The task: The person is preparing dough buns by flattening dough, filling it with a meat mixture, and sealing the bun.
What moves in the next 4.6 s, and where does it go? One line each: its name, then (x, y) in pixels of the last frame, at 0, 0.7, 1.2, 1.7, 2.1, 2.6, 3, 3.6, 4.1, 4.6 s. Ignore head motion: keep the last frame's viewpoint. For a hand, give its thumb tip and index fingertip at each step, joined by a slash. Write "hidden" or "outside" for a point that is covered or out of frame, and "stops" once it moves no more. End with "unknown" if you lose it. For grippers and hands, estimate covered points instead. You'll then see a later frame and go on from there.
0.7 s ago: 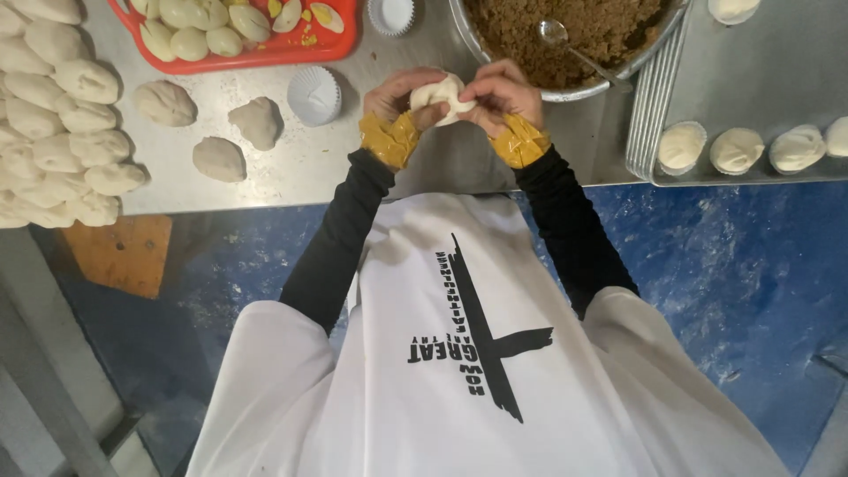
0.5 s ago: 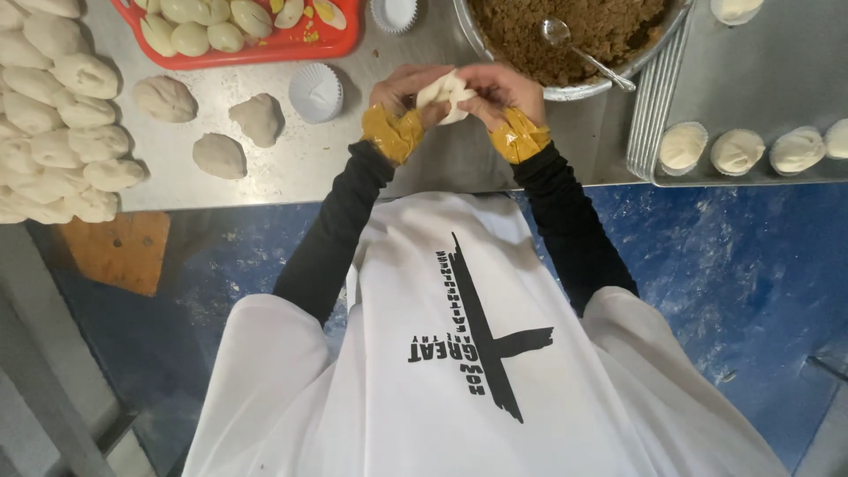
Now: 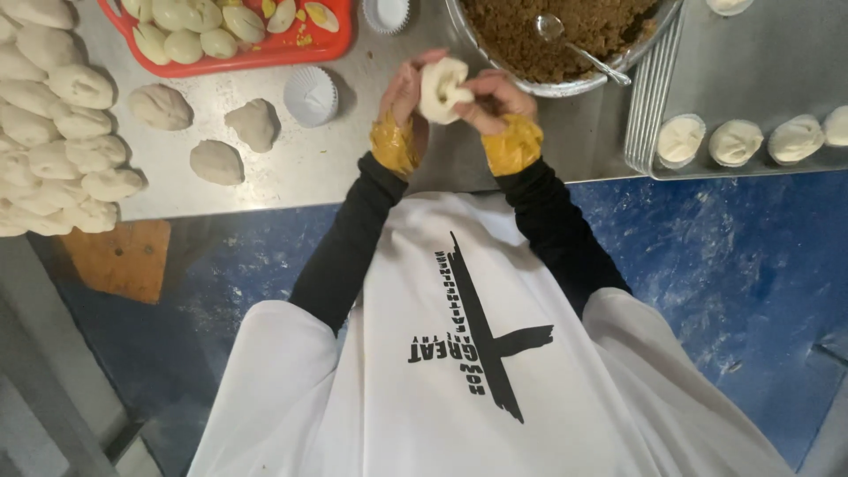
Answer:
filled dough bun: (444, 90) (440, 98) (430, 95) (414, 108) (366, 126) (346, 159) (290, 174) (437, 119) (440, 94) (464, 99)
white paper cup liner: hidden hidden hidden (429, 87) (429, 87) (429, 87) (429, 87) (429, 87) (420, 97) (452, 132)
left hand: (417, 76)/(441, 54) (415, 44)/(455, 73) (389, 49)/(439, 71) (384, 52)/(433, 82) (324, 98)/(376, 100) (234, 187)/(274, 164) (231, 166)/(276, 136) (291, 151)/(328, 130) (330, 154)/(356, 134) (429, 109)/(449, 80)
right hand: (462, 99)/(467, 79) (444, 117)/(447, 99) (437, 112)/(448, 82) (414, 118)/(412, 101) (356, 147)/(340, 118) (353, 134)/(333, 138) (278, 190)/(262, 140) (438, 131)/(441, 101) (447, 97)/(450, 70) (474, 122)/(487, 87)

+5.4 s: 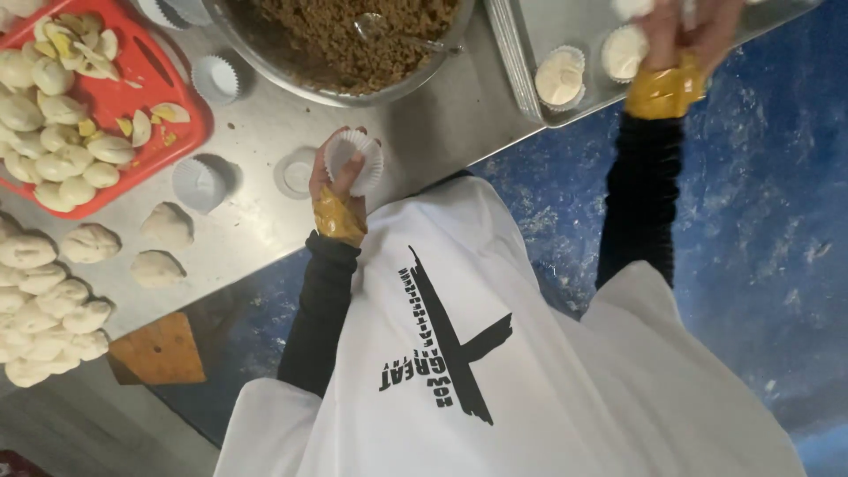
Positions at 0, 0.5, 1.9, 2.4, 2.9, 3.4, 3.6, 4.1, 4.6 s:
filled dough bun: (633, 7) outside stops
white paper cup liner: (354, 162) (353, 167) (283, 145) stops
piece of raw dough: (166, 225) (166, 225) (158, 224) (208, 213) (259, 191) (306, 158) (293, 154) (269, 161) (266, 171)
left hand: (355, 156)/(346, 131) (358, 163)/(346, 138) (176, 222)/(146, 216) (207, 229)/(209, 205) (245, 187)/(260, 154) (242, 167)/(306, 125) (243, 181)/(302, 124) (248, 152)/(283, 122) (216, 150)/(280, 120)
right hand: (661, 3)/outside (583, 8)/outside (271, 169)/(259, 135) (230, 222)/(220, 199) (270, 155)/(245, 115) (333, 86)/(309, 28) (300, 250)/(279, 168) (294, 231)/(270, 128) (293, 282)/(258, 179)

